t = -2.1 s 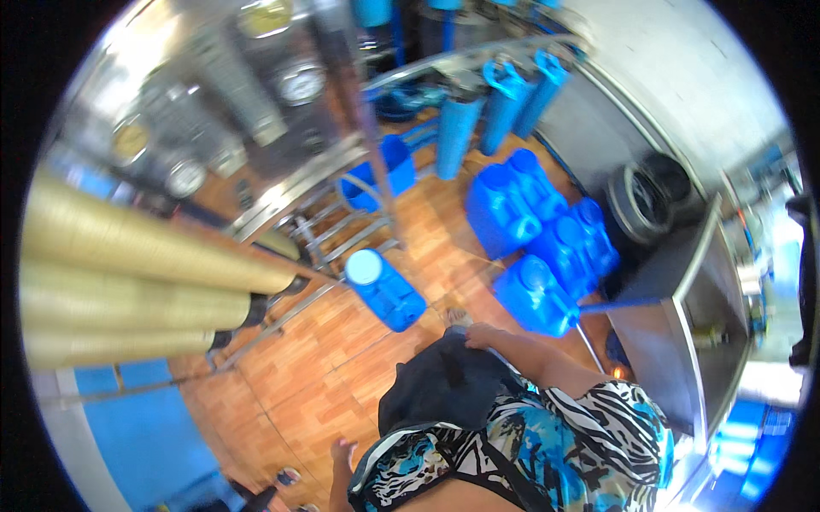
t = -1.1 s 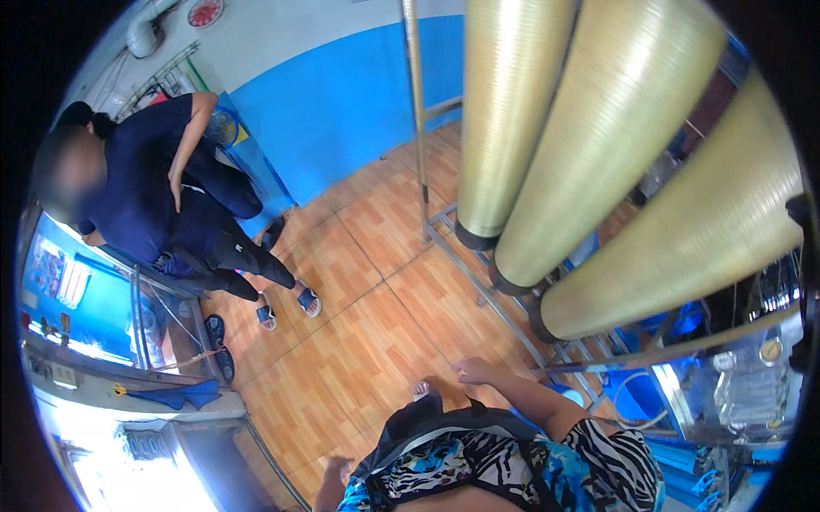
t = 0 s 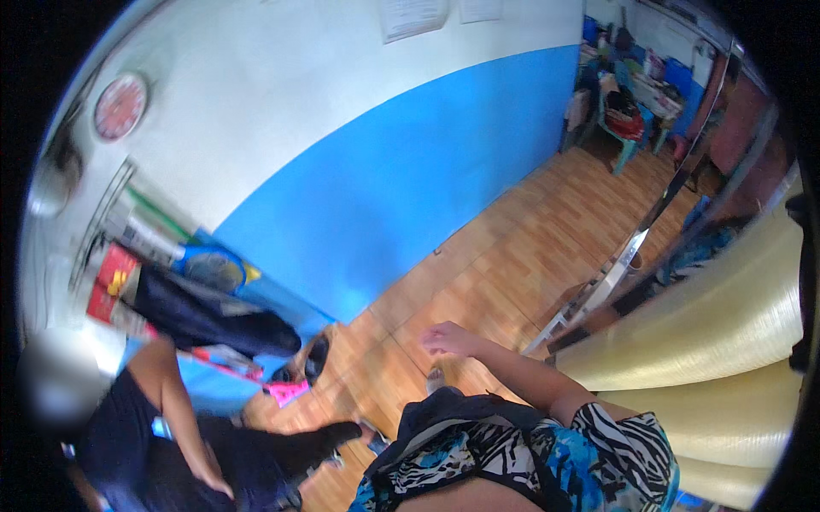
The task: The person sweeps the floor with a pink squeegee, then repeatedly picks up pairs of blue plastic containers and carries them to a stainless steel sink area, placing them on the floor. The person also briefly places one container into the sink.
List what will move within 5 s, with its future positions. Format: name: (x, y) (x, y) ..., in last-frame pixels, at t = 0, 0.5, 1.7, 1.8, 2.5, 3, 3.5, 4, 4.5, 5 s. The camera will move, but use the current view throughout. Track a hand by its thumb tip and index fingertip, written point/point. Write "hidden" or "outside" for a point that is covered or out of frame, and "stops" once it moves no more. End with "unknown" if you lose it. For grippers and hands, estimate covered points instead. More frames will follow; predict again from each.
blue plastic water container: hidden hidden (735, 323) (735, 323) (735, 323) (735, 323) (735, 323) (735, 323) (735, 323) (724, 292)
left hand: (382, 473)/(377, 477) (389, 263)/(385, 253) (564, 147)/(572, 147) (579, 152)/(586, 153) (595, 149)/(592, 150) (709, 188)/(708, 195) (741, 220)/(740, 227) (752, 274)/(750, 277) (742, 289)/(742, 292) (739, 285)/(740, 288)
right hand: (424, 346)/(420, 341) (542, 265)/(537, 267) (620, 201)/(616, 202) (622, 211)/(617, 213) (677, 179)/(674, 180) (707, 225)/(705, 226) (740, 228)/(737, 230) (741, 277)/(738, 279) (743, 305)/(743, 310) (733, 282)/(734, 284)

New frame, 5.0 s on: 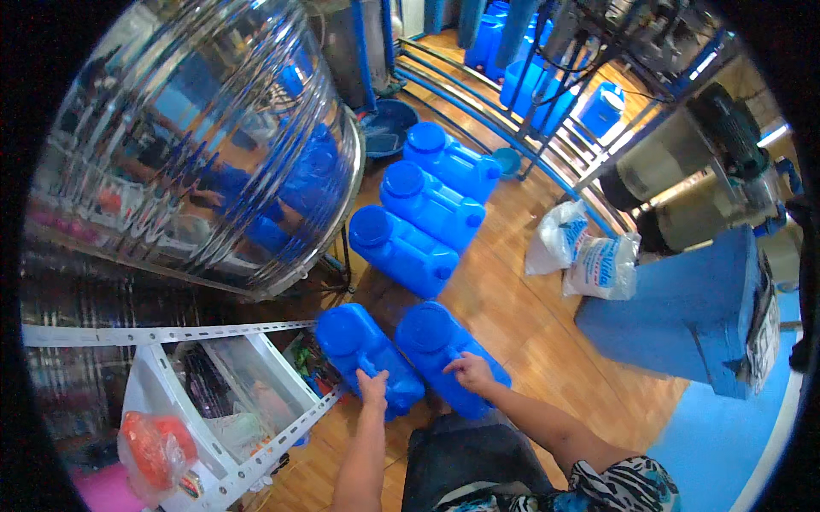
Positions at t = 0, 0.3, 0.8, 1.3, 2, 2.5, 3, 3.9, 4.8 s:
blue plastic water container with spigot: (368, 360) (450, 378) (496, 364) (521, 386) (533, 429) (573, 475) (582, 502) (670, 456) (728, 359)
blue plastic water container: (451, 358) (515, 380) (600, 400) (591, 455) (570, 500) outside outside (649, 508) (727, 405)
blue plastic water container: (404, 252) (404, 252) (404, 252) (404, 252) (444, 298) (574, 377) (660, 434) (737, 380) (759, 289)
left hand: (386, 372)/(369, 364) (471, 402)/(456, 393) (581, 424)/(559, 409) (411, 267)/(403, 269) (446, 294)/(446, 300) (574, 390)/(571, 385) (661, 443)/(658, 427) (740, 384)/(738, 379) (762, 295)/(758, 291)
right hand: (459, 374)/(446, 370) (493, 404)/(500, 394) (537, 419)/(547, 410) (556, 461)/(562, 454) (543, 499)/(543, 493) outside outside (669, 484)/(665, 486) (734, 382)/(730, 383)

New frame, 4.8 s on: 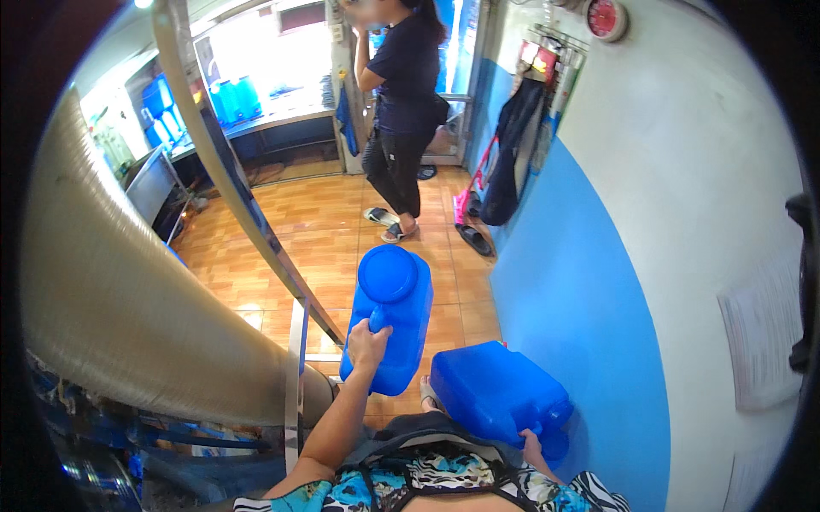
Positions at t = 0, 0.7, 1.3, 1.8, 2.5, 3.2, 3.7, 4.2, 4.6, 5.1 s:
blue plastic water container with spigot: (497, 393) (452, 283) (396, 235) (351, 223) (283, 210) (225, 204) (198, 202) (185, 205) (175, 209) (175, 217)
blue plastic water container: (553, 444) (522, 308) (462, 218) (408, 195) (329, 180) (255, 171) (221, 170) (205, 174) (189, 174) (183, 180)
blue plastic water container: (387, 319) (321, 242) (296, 248) (236, 237) (176, 254) (141, 213) (125, 234) (132, 257) (145, 282) (151, 307)
left hand: (388, 331)/(375, 335) (327, 243)/(324, 251) (298, 255)/(298, 259) (235, 252)/(234, 257) (183, 268)/(182, 273) (139, 235)/(139, 238) (128, 248)/(127, 251) (133, 273)/(133, 277) (149, 298)/(150, 301) (157, 316)/(165, 321)
right hand: (518, 432)/(519, 431) (482, 314)/(487, 311) (433, 233)/(437, 234) (383, 215)/(388, 218) (306, 197)/(311, 202) (240, 189)/(245, 191) (210, 186)/(215, 186) (195, 189)/(201, 190) (185, 189)/(188, 189) (182, 192)/(186, 192)

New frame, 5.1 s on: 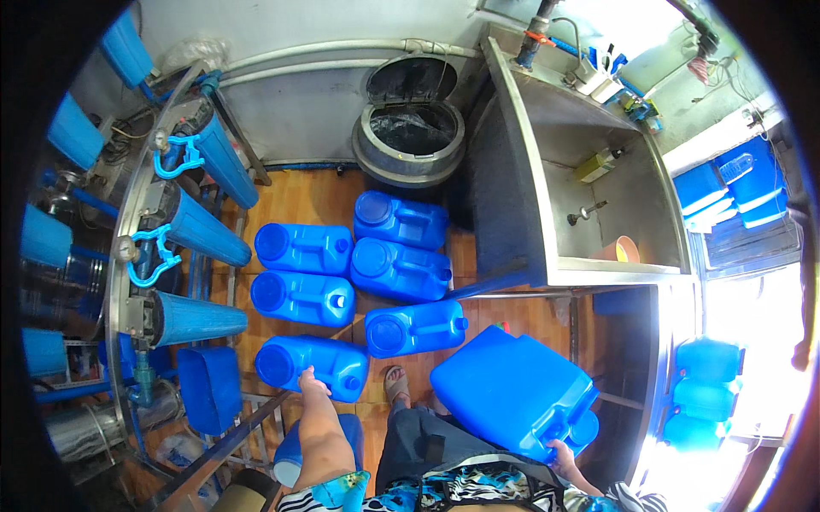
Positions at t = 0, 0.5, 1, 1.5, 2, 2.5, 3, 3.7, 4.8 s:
blue plastic water container with spigot: (511, 390) (508, 392) (510, 394) (512, 410) (398, 479) (317, 404) (364, 236) (387, 216) (386, 243)
blue plastic water container: (580, 431) (578, 427) (581, 414) (569, 396) (538, 399) (439, 284) (460, 226) (469, 229) (467, 248)
blue plastic water container: (313, 367) (308, 346) stops
left hand: (309, 363)/(310, 372) (315, 349)/(319, 352) (485, 402)/(486, 402) (549, 423)/(544, 417) (382, 492)/(369, 490) (333, 412)/(319, 405) (370, 236)/(364, 236) (394, 214)/(349, 192) (425, 492)/(411, 497)
right hand: (550, 444)/(550, 443) (548, 442)/(548, 442) (546, 434)/(547, 433) (557, 425)/(563, 422) (565, 421)/(554, 419) (484, 291)/(472, 280) (477, 241)/(470, 216) (464, 280)/(475, 245) (489, 411)/(473, 405)

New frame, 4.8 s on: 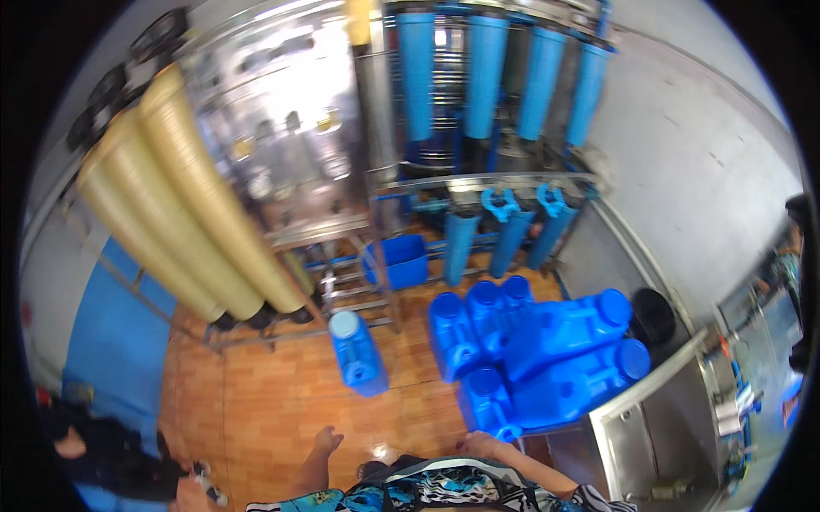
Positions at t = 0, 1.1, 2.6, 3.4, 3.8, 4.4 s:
left hand: (340, 437)/(331, 427) outside (148, 428)/(149, 431) (144, 335)/(144, 338) (148, 307)/(148, 309) (184, 234)/(184, 235)
right hand: (458, 459)/(457, 448) (301, 382)/(307, 380) (141, 335)/(144, 334) (182, 317)/(184, 319) (182, 263)/(186, 264) (206, 267)/(207, 270)

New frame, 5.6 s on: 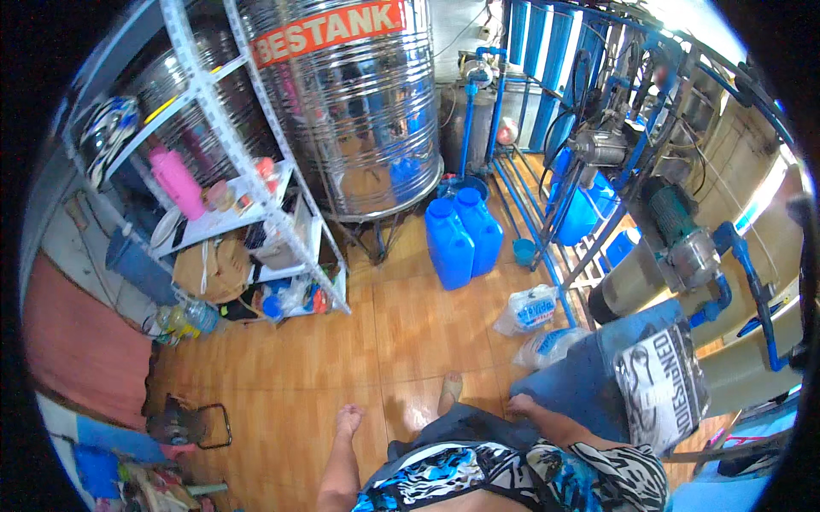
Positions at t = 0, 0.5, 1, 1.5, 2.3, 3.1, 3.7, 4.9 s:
blue plastic water container: (450, 244) (450, 244) (450, 244) (445, 247) (429, 239) (470, 370) (518, 479) (660, 494)
blue plastic water container: (479, 232) (479, 232) (479, 232) (478, 228) (458, 359) (370, 451) (362, 509) outside
left hand: (363, 412)/(358, 412) (353, 369)/(349, 373) (421, 264)/(419, 264) (450, 250)/(444, 254) (431, 235)/(429, 234) (453, 359)/(463, 360) (514, 479)/(523, 470) (666, 500)/(665, 489)
right hand: (504, 410)/(509, 409) (494, 323)/(501, 322) (487, 271)/(497, 262) (473, 240)/(485, 226) (447, 359)/(450, 368) (348, 439)/(339, 437) (367, 497)/(355, 494) outside

